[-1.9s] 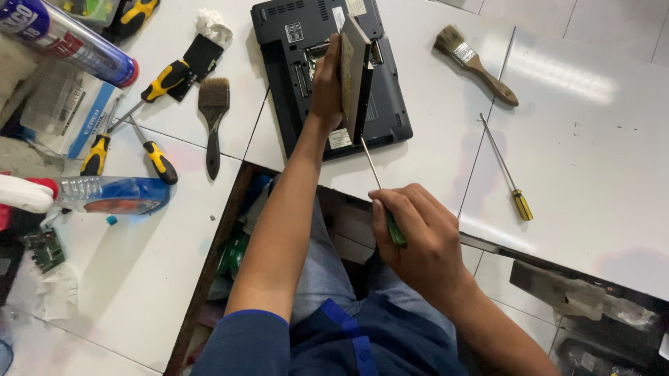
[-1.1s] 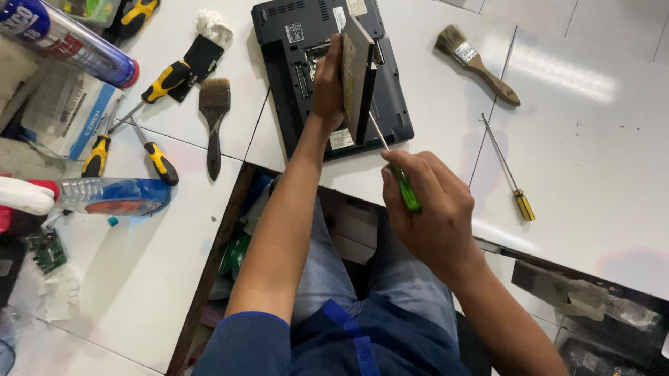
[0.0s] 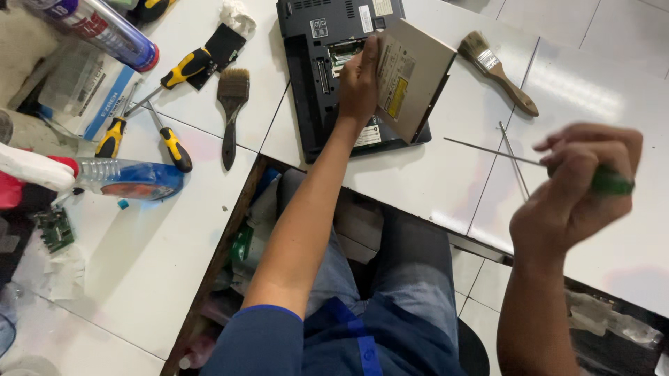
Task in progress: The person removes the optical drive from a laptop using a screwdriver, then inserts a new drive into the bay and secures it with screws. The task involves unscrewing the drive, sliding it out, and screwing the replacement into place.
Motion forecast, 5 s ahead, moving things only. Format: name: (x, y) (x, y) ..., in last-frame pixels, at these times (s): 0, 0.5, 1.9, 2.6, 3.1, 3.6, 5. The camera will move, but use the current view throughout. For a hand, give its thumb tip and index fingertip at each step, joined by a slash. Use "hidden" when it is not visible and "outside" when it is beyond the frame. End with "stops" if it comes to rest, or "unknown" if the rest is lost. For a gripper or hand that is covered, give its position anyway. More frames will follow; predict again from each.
silver optical drive: (411, 79) (426, 75) (401, 72) (414, 67) (415, 69) (433, 72) (433, 54)
green-handled screwdriver: (591, 175) (472, 90) (429, 93) (436, 104) (438, 107) (466, 101) (503, 90)
left hand: (374, 46)/(380, 78) (404, 68)/(404, 70) (383, 51)/(402, 47) (424, 95)/(403, 20) (422, 100)/(406, 20) (424, 97)/(401, 24) (413, 78)/(403, 73)
right hand: (583, 146)/(560, 157) (447, 93)/(446, 94) (408, 91)/(406, 69) (427, 103)/(426, 84) (425, 107)/(427, 87) (453, 96)/(451, 89) (499, 97)/(486, 70)

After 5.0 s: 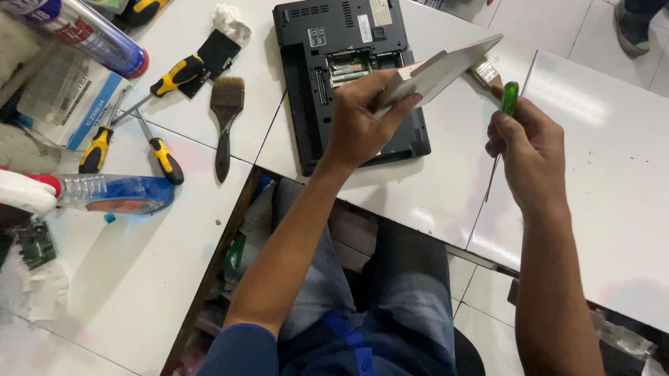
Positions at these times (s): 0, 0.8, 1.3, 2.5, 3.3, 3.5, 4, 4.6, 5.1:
silver optical drive: (437, 73) (369, 125) (380, 108) (380, 104) (379, 102) (380, 103) stops
green-handled screwdriver: (507, 110) (571, 200) (537, 292) (544, 181) (470, 207) (416, 201) (433, 159) (421, 167) (424, 168)
left hand: (417, 97)/(406, 91) (353, 113)/(376, 117) (362, 94)/(381, 92) (383, 81)/(373, 46) (373, 102)/(391, 84) (371, 100)/(388, 79) (367, 99)/(375, 64) stops
right hand: (503, 117)/(489, 88) (546, 190)/(515, 175) (501, 270)/(502, 245) (525, 164)/(519, 162) (460, 187)/(448, 185) (411, 195)/(406, 180) (423, 151)/(422, 149) (409, 158)/(407, 152) (411, 158)/(410, 150)

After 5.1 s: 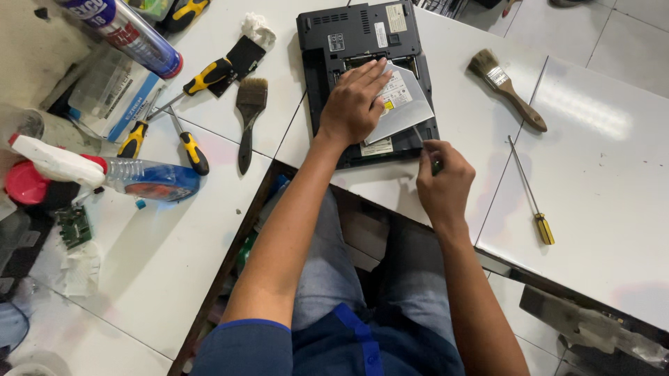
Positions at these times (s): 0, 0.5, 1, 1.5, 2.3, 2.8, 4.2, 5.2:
silver optical drive: (397, 104) (398, 105) (398, 104) (398, 107) (400, 95) (400, 93) (419, 121) (419, 124)
green-handled screwdriver: (434, 163) (418, 190) (424, 165) (453, 173) (482, 194) (478, 192) hidden hidden
left hand: (380, 100)/(391, 70) (380, 100)/(391, 70) (380, 100)/(391, 71) (391, 108)/(392, 72) (393, 118)/(398, 79) (396, 118)/(402, 82) (405, 135)/(410, 117) (402, 144)/(407, 124)
right hand: (422, 153)/(421, 145) (411, 182)/(407, 171) (413, 157)/(410, 148) (445, 164)/(441, 159) (476, 188)/(474, 180) (469, 183)/(480, 168) (433, 128)/(437, 111) (435, 130)/(438, 113)

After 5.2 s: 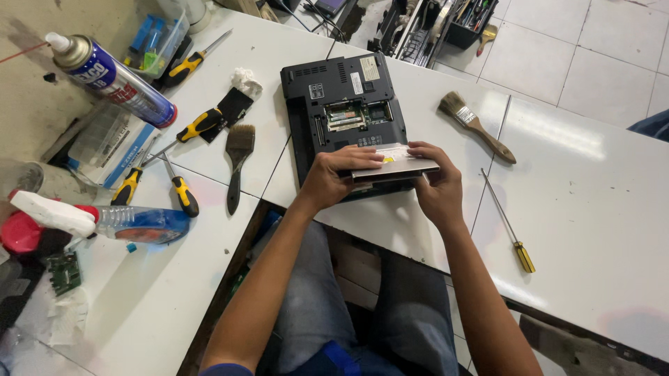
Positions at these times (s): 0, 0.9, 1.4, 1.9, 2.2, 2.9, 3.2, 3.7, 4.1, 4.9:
silver optical drive: (393, 163) (393, 161) (408, 171) (430, 197) (420, 210) (410, 210) (415, 204) (419, 206) stops
left hand: (378, 182)/(381, 164) (378, 180)/(380, 162) (360, 204)/(369, 152) (373, 191)/(366, 141) (373, 177)/(366, 137) (371, 163)/(367, 134) stops
right hand: (409, 168)/(410, 153) (413, 177)/(428, 149) (420, 191)/(423, 182) (441, 215)/(445, 202) (435, 229)/(438, 215) (426, 223)/(428, 214) (434, 216)/(434, 206) (437, 221)/(442, 210) (437, 221)/(446, 211) (440, 224)/(451, 216)

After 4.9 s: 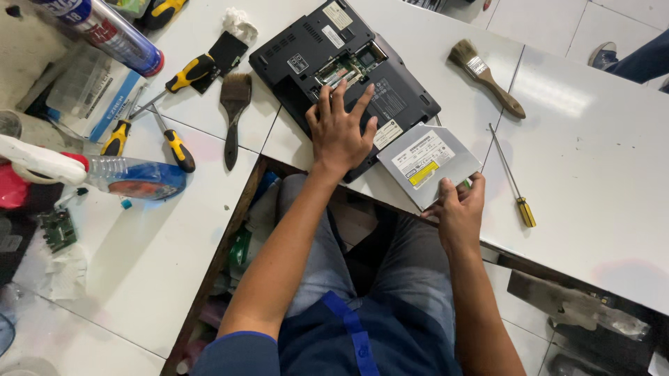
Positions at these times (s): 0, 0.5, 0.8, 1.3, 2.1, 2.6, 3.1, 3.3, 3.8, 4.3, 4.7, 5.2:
silver optical drive: (429, 166) (429, 163) (429, 157) (429, 158) (437, 147) (438, 167) (424, 168) (423, 163) (426, 159) (429, 166) (423, 159) (421, 162)
right hand: (446, 181)/(457, 172) (449, 176)/(461, 167) (446, 170)/(457, 162) (447, 173)/(456, 163) (455, 167)/(460, 147) (457, 178)/(498, 155) (444, 181)/(477, 162) (442, 175)/(476, 155) (446, 171)/(475, 154) (451, 175)/(482, 154) (444, 169)/(472, 150) (442, 169)/(471, 156)

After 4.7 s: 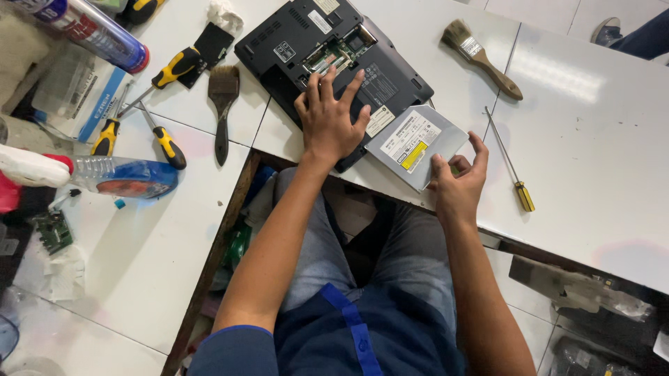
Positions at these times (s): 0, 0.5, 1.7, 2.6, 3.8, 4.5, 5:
left hand: (366, 108)/(361, 72) (366, 109)/(361, 73) (371, 88)/(368, 57) (369, 84)/(368, 54) stops
right hand: (438, 155)/(466, 135) (436, 156)/(466, 141) (423, 150)/(435, 148) (418, 160)/(436, 151) (413, 149)/(430, 146) (418, 147)/(432, 146) (414, 144)/(431, 144)

